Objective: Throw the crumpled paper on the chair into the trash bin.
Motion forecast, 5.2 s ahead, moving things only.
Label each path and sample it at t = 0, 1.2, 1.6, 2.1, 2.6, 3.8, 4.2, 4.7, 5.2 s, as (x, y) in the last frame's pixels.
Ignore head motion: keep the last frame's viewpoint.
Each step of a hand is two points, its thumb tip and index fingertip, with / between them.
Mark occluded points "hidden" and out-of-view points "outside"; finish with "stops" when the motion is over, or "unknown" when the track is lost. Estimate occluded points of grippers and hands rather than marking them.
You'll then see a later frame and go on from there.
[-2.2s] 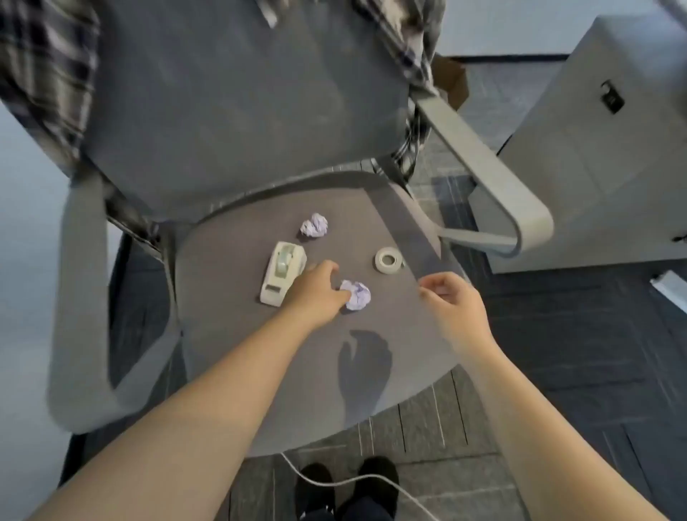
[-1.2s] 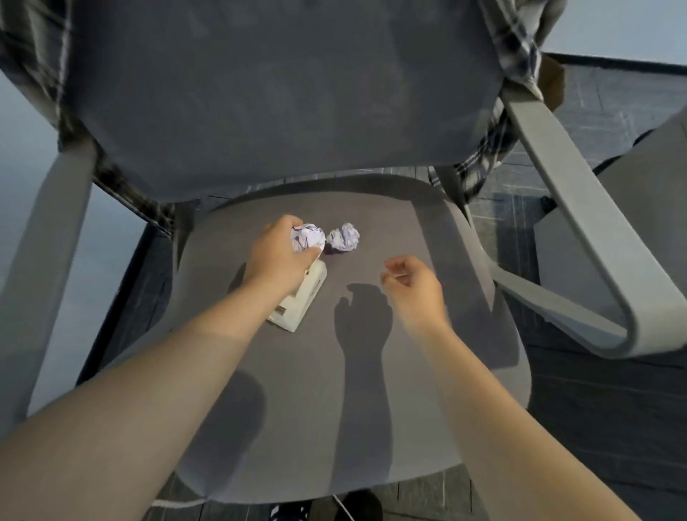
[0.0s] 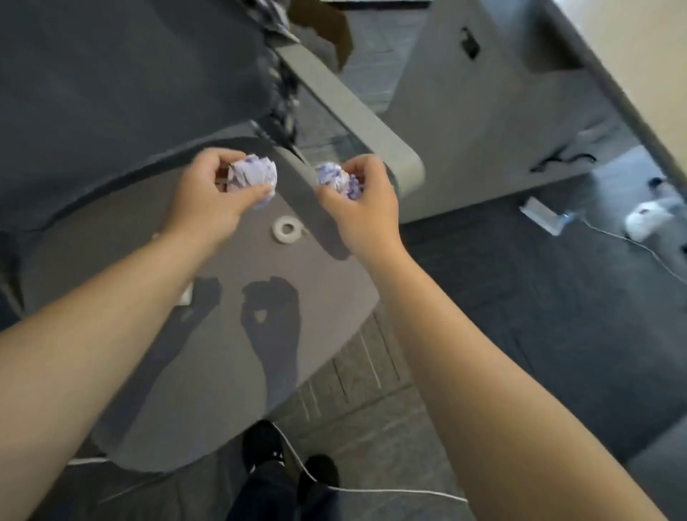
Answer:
crumpled paper ball: (252, 175) (630, 473) outside outside outside stops
crumpled paper ball: (338, 179) outside outside outside outside stops
left hand: (270, 182)/(253, 151) outside outside outside outside unknown
right hand: (319, 185)/(338, 178) outside outside outside outside unknown

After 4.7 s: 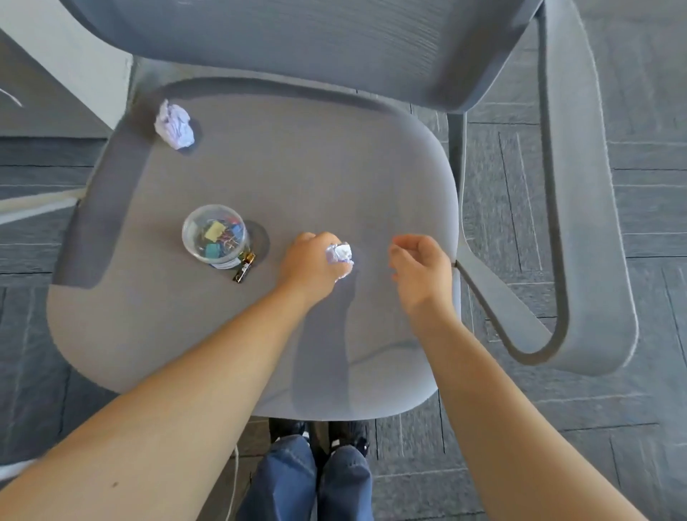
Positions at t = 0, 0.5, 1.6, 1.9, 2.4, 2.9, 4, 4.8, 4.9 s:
crumpled paper ball: (340, 255) (182, 158) (116, 139) (49, 109) hidden hidden hidden hidden hidden
crumpled paper ball: (174, 126) (174, 126) (194, 115) (141, 47) hidden hidden outside hidden hidden
left hand: (347, 261)/(339, 245) (200, 152)/(193, 141) (114, 127)/(97, 119) (33, 89)/(9, 71) unknown
right hand: (393, 246)/(391, 237) (319, 172)/(315, 160) (183, 122)/(191, 89) (127, 68)/(143, 31) unknown

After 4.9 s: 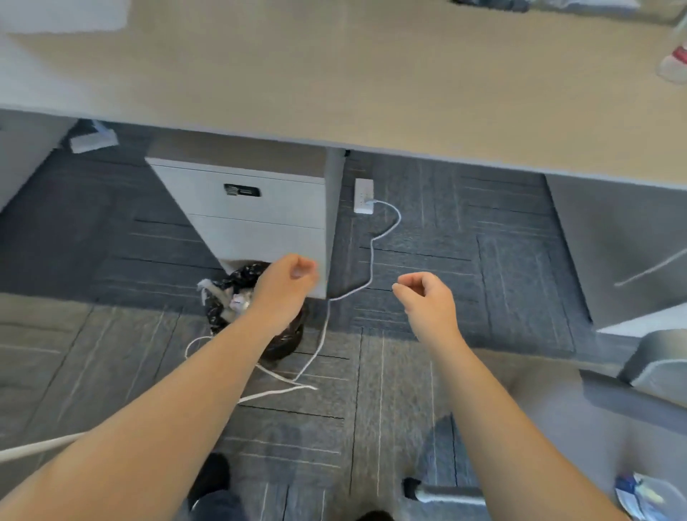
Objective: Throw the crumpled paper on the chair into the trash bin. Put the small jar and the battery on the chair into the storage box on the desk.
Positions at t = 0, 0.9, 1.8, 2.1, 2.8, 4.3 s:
crumpled paper ball: hidden (157, 334) (196, 338) (205, 305) (254, 315) (254, 315)
small clear jar of clips: (651, 498) hidden hidden hidden hidden (662, 508)
left hand: (315, 267)/(317, 261) (105, 318)/(110, 316) (172, 324)/(177, 320) (156, 295)/(161, 292) (206, 265)/(218, 262) outside
right hand: (395, 281)/(395, 278) (154, 338)/(163, 334) (193, 336)/(197, 329) (201, 303)/(210, 290) (267, 285)/(275, 282) outside

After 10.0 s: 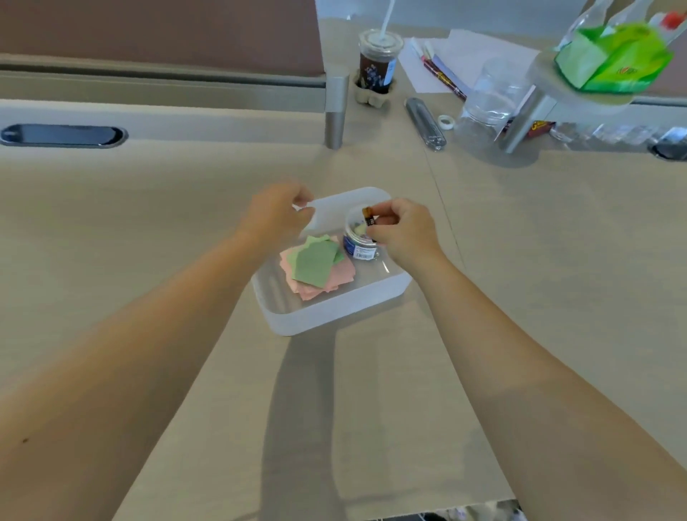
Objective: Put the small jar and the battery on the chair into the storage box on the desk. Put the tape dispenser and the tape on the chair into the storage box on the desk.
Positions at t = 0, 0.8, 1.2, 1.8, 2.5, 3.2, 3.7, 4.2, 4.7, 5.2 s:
left hand: (307, 204)/(307, 194) (234, 229)/(235, 224) outside/(126, 515) unknown
right hand: (368, 230)/(365, 212) (282, 230)/(278, 234) (183, 489)/outside unknown

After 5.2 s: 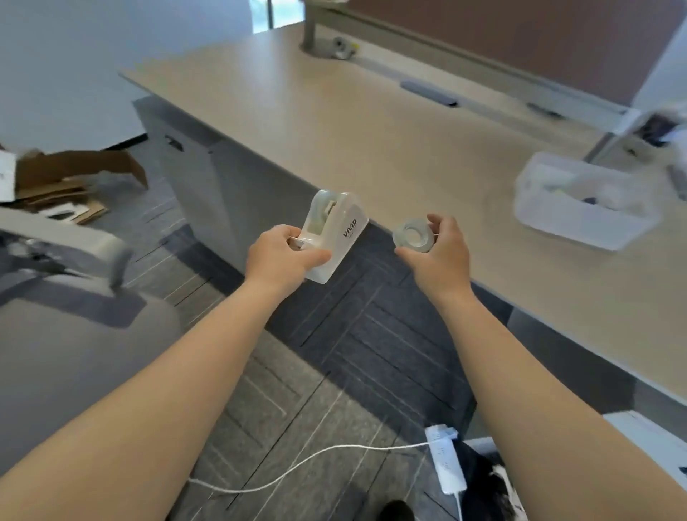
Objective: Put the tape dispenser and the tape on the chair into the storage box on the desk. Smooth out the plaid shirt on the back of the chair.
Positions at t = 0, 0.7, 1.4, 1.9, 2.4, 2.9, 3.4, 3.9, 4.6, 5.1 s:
white tape dispenser: (332, 234) (576, 170) (584, 206) (565, 213) (565, 213) (565, 213) hidden hidden hidden hidden
roll of clear tape: (414, 236) (682, 214) outside (671, 196) (601, 171) (571, 189) hidden hidden hidden hidden
left hand: (328, 246)/(309, 232) (571, 180)/(557, 164) (581, 198)/(574, 189) (579, 201)/(566, 201) (565, 137)/(568, 141) (565, 142)/(562, 146) (547, 156)/(553, 158) (335, 212)/(343, 214) outside outside
right hand: (397, 241)/(427, 210) (660, 215)/outside (671, 187)/outside (653, 191)/(684, 189) (594, 172)/(610, 162) (594, 168)/(595, 162) (594, 165)/(587, 164) (386, 193)/(382, 190) outside outside

